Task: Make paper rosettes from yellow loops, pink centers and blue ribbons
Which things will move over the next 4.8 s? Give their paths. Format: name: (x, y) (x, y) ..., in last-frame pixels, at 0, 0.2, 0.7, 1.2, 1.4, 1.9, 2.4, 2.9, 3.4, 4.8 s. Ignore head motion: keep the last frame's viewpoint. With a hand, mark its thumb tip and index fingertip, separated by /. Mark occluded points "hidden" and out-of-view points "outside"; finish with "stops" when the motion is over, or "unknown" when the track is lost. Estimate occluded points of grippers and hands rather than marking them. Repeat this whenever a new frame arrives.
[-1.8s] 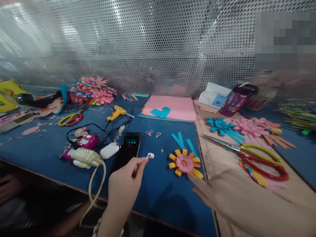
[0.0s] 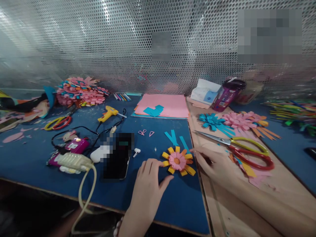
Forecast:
right hand: (197, 152)/(191, 153) (196, 155)/(191, 152) (194, 158)/(190, 153) (194, 156)/(190, 153) (194, 156)/(190, 152) (195, 155)/(191, 153) (194, 157)/(190, 153) stops

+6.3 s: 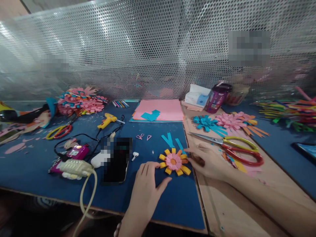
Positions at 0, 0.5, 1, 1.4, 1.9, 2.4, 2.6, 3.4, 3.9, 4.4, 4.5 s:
left hand: (166, 176)/(161, 168) (165, 176)/(161, 168) (166, 176)/(161, 168) (166, 176)/(161, 168) (166, 176)/(161, 168) (166, 176)/(161, 169) (166, 176)/(162, 166) (169, 177)/(170, 164) (168, 175)/(170, 162) stops
right hand: (190, 159)/(185, 151) (189, 159)/(184, 154) (191, 158)/(184, 153) (191, 158)/(184, 152) (190, 158)/(183, 152) (190, 158)/(184, 152) (190, 158)/(183, 152) (186, 171)/(176, 165) (183, 172)/(176, 166) (185, 174)/(179, 168) (185, 174)/(179, 168)

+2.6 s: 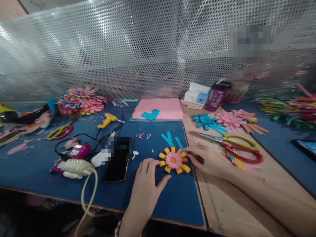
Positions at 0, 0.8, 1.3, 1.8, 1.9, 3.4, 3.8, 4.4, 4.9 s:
left hand: (165, 174)/(162, 164) (169, 175)/(170, 163) (168, 174)/(169, 160) (169, 174)/(168, 159) (169, 174)/(168, 159) (171, 176)/(165, 155) (169, 175)/(163, 155) (168, 174)/(160, 154) (155, 139)/(152, 135)
right hand: (190, 156)/(183, 150) (185, 169)/(175, 164) (183, 170)/(176, 164) (185, 172)/(179, 166) (184, 172)/(179, 166) unknown

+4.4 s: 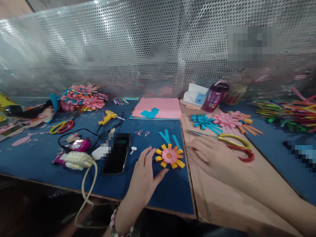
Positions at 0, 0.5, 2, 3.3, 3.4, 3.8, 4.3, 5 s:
left hand: (164, 168)/(157, 149) (153, 136)/(151, 132) (163, 136)/(160, 129) (164, 140)/(165, 133) (164, 140)/(164, 134) (164, 140)/(165, 134) (163, 141)/(165, 134) (157, 141)/(165, 134)

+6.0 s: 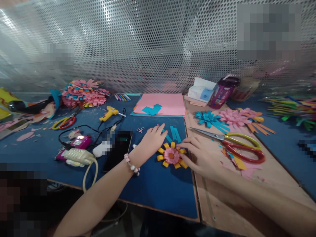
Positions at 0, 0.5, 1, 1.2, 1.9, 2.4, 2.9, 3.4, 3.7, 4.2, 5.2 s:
blue paper ribbon strip: (177, 135) (177, 135) (177, 135) (177, 135) (184, 124) (174, 186) (172, 185) (176, 187) (179, 189) stops
blue paper ribbon strip: (173, 133) (173, 133) (173, 133) (173, 133) (173, 133) (173, 133) (173, 133) (173, 133) (173, 133) (175, 130) (172, 194)
blue paper ribbon strip: (169, 138) (169, 138) (169, 138) (168, 137) (166, 136) (166, 136) (166, 136) (166, 136) (166, 136) (168, 138) (158, 188)
left hand: (160, 138)/(167, 131) (162, 139)/(169, 131) (162, 139)/(168, 131) (159, 136)/(166, 128) (153, 126)/(155, 117) (155, 127)/(157, 119) (157, 129)/(157, 121) (158, 129)/(158, 121) (165, 133)/(165, 125) (170, 135)/(168, 130) (163, 190)/(160, 155)
right hand: (183, 154)/(177, 148) (175, 162)/(173, 154) (175, 160)/(173, 154) (182, 138)/(178, 135) (183, 127)/(180, 126) (175, 198)/(171, 172) (179, 212)/(169, 192) (183, 215)/(173, 195) (183, 150)/(176, 145) (175, 128)/(173, 125) (177, 204)/(171, 185)

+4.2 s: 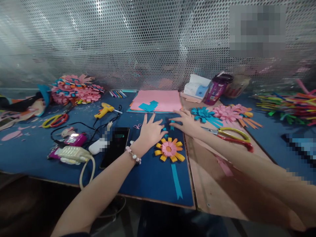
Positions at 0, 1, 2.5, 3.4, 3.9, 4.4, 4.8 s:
blue paper ribbon strip: (176, 181) (176, 181) (177, 185) (177, 184) (177, 185) (176, 177) (176, 173)
blue paper ribbon strip: (172, 126) (170, 186) (169, 172) (169, 169) stops
blue paper ribbon strip: (165, 133) (157, 181) (159, 174) (160, 171) (161, 169) (162, 167) (162, 166)
left hand: (167, 130)/(165, 126) (161, 183)/(158, 150) (159, 175)/(163, 165) (159, 175)/(164, 167) (160, 171)/(164, 164) (161, 169)/(165, 163) (162, 174)/(167, 168)
right hand: (171, 124)/(170, 121) (175, 194)/(169, 177) (174, 179)/(168, 169) (175, 178)/(169, 170) (176, 174)/(169, 167) (181, 192)/(174, 180) (184, 182)/(175, 174)

